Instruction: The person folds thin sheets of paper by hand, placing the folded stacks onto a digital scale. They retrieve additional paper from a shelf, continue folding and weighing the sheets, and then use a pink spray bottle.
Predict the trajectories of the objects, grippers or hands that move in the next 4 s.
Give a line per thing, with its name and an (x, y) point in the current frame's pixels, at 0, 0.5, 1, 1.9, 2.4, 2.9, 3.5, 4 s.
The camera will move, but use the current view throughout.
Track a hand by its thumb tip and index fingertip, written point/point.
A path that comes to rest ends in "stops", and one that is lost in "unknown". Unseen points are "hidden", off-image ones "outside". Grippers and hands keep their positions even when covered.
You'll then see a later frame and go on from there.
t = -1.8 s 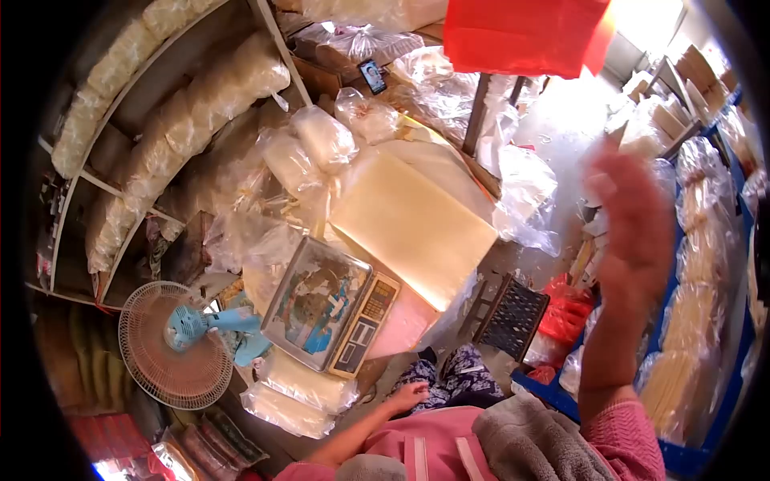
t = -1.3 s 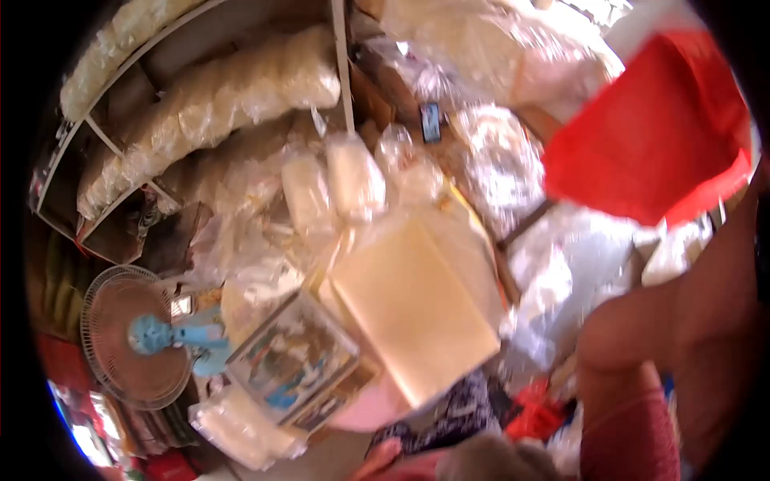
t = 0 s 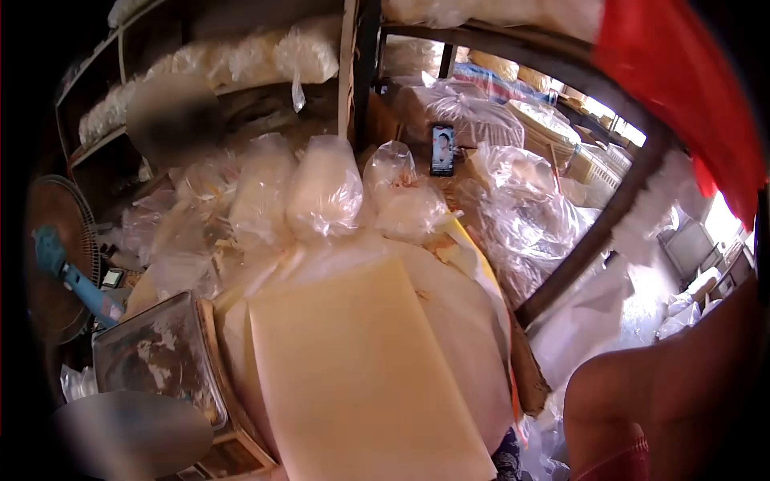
thin cream paper sheet: (361, 379) (361, 379) (365, 401) (372, 383) (367, 380) (365, 377) (361, 369) (343, 329)
left hand: (410, 462)/(406, 457) outside outside outside outside outside (347, 467)/(330, 443) (358, 466)/(324, 436)
right hand: (633, 284)/(633, 262) (665, 470)/(668, 461) outside outside outside outside outside/(408, 475) (455, 433)/(429, 423)

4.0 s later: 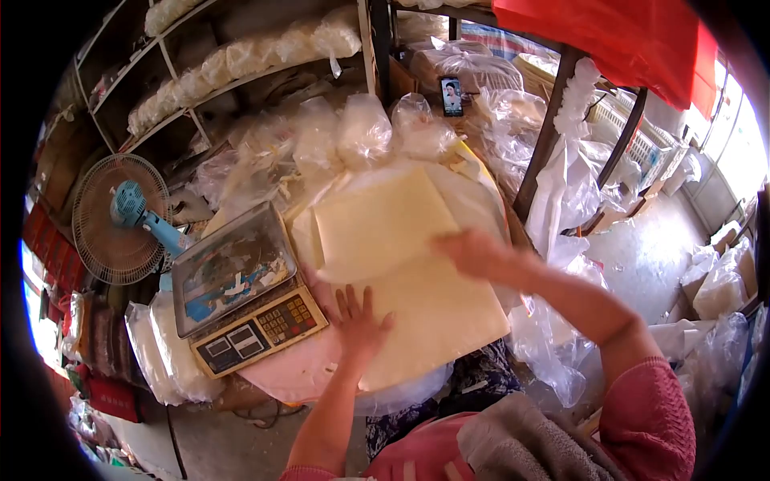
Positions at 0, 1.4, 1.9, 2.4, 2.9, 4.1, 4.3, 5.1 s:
thin cream paper sheet: (383, 226) (410, 293) (394, 265) (393, 262) (403, 254) (400, 283) (398, 280) (411, 276)
left hand: (390, 315)/(365, 289) (346, 329)/(346, 329) (376, 313)/(357, 289) (405, 324)/(378, 291) (388, 328)/(391, 293) (408, 333)/(389, 297) (405, 334)/(389, 297) (397, 285)/(376, 263)
right hand: (454, 253)/(435, 245) (505, 305)/(500, 289) (465, 257)/(472, 257) (441, 292)/(439, 265) (454, 285)/(443, 291) (452, 294)/(459, 275) (441, 310)/(441, 265) (453, 267)/(466, 268)

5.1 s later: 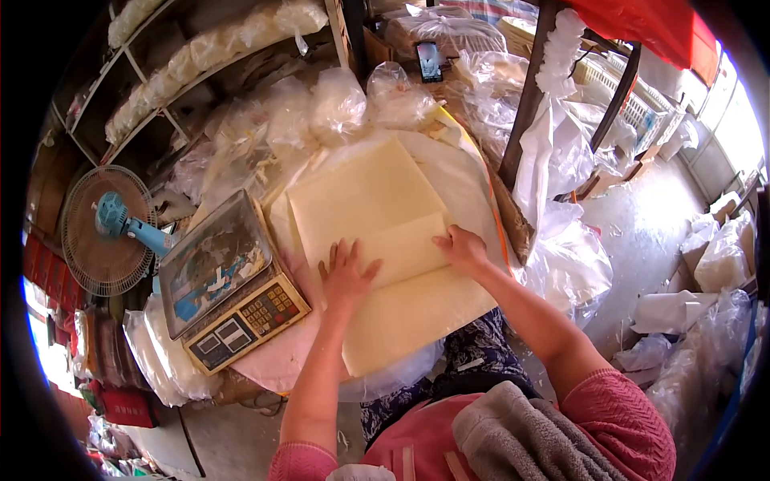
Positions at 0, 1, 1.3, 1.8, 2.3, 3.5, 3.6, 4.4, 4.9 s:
thin cream paper sheet: (395, 253) (391, 257) (392, 257) (384, 273) (218, 251) (217, 264) stops
thin cream paper sheet: hidden hidden hidden hidden (371, 268) (381, 255) (376, 256) (345, 214) (353, 211)
right hand: (435, 241)/(450, 242) (413, 255)/(408, 228) (414, 254)/(408, 228) (414, 271)/(418, 248) (417, 319)/(409, 306) (378, 359)/(379, 354) (371, 340)/(371, 337) (384, 240)/(374, 233) (420, 245)/(391, 223)

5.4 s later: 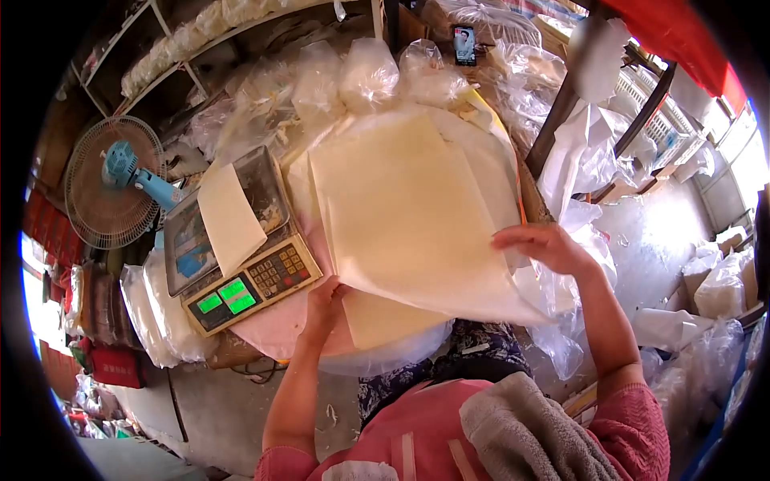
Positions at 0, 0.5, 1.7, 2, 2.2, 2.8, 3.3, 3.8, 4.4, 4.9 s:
thin cream paper sheet: (415, 234) (407, 214) (424, 156) (403, 249) (401, 234) (398, 230) (412, 257) (409, 231) (373, 225) (224, 212)
left hand: (343, 288)/(346, 282) (350, 246)/(336, 233) (402, 287)/(369, 238) (359, 291)/(351, 266) (367, 305)/(365, 283) (400, 294)/(380, 252) (359, 275)/(352, 262) (388, 243)/(370, 220) (383, 264)/(361, 241) (214, 231)/(198, 215)
right hand: (517, 248)/(497, 235) (487, 233)/(488, 217) (458, 235)/(457, 202) (460, 295)/(443, 278) (460, 275)/(454, 265) (436, 275)/(434, 222) (467, 268)/(459, 245) (449, 218)/(460, 198) (413, 280)/(418, 252) (421, 296)/(413, 269)

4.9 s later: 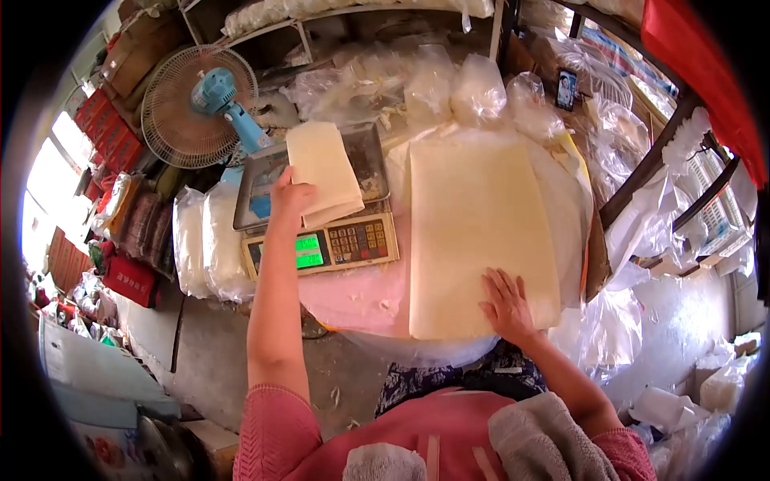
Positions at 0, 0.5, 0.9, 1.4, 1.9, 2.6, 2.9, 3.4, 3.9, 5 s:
thin cream paper sheet: (479, 238) (479, 238) (479, 238) (480, 240) (477, 192) (557, 73) (502, 236) (479, 260) (480, 230) (464, 255)
left hand: (309, 183)/(294, 163) (373, 257)/(347, 231) (389, 299)/(372, 271) (431, 341)/(439, 329) (453, 326)/(456, 300) (464, 274)/(460, 237) (458, 265)/(433, 228) (418, 281)/(417, 282) (468, 283)/(462, 250) (429, 276)/(414, 240)
right hand: (485, 304)/(487, 278) (447, 335)/(445, 318) (448, 336)/(449, 328) (467, 294)/(467, 289) (525, 212)/(526, 214) (652, 78)/(648, 77) (531, 298)/(521, 287) (570, 303)/(565, 286) (548, 255)/(558, 250) (522, 301)/(511, 281)

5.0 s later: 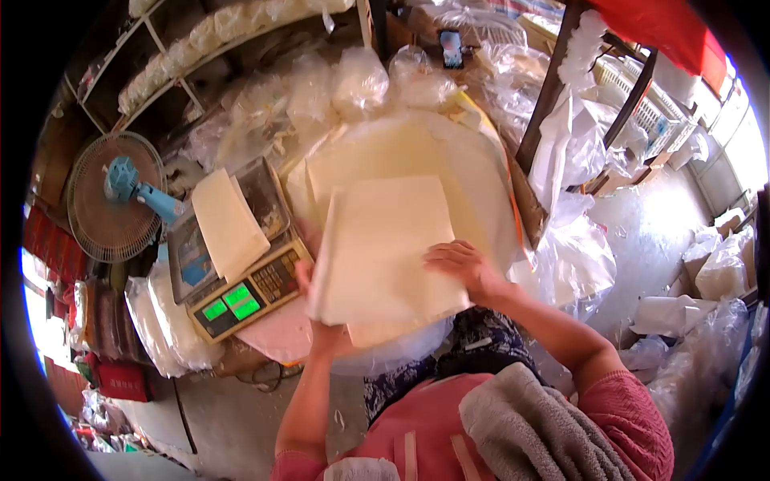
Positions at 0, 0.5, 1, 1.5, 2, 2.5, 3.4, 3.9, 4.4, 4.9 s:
thin cream paper sheet: (387, 250) (391, 237) (404, 266) (401, 234) (398, 234) (399, 234) (397, 235) (397, 236) (400, 235) (403, 233)
left hand: (348, 287)/(321, 259) (389, 292)/(369, 254) (361, 288)/(348, 272) (379, 247)/(363, 226) stops
right hand: (449, 279)/(429, 265) (445, 256)/(454, 238) (457, 278)/(445, 243) (444, 226)/(460, 226) (422, 242)/(423, 212) (423, 243)/(424, 213) unknown

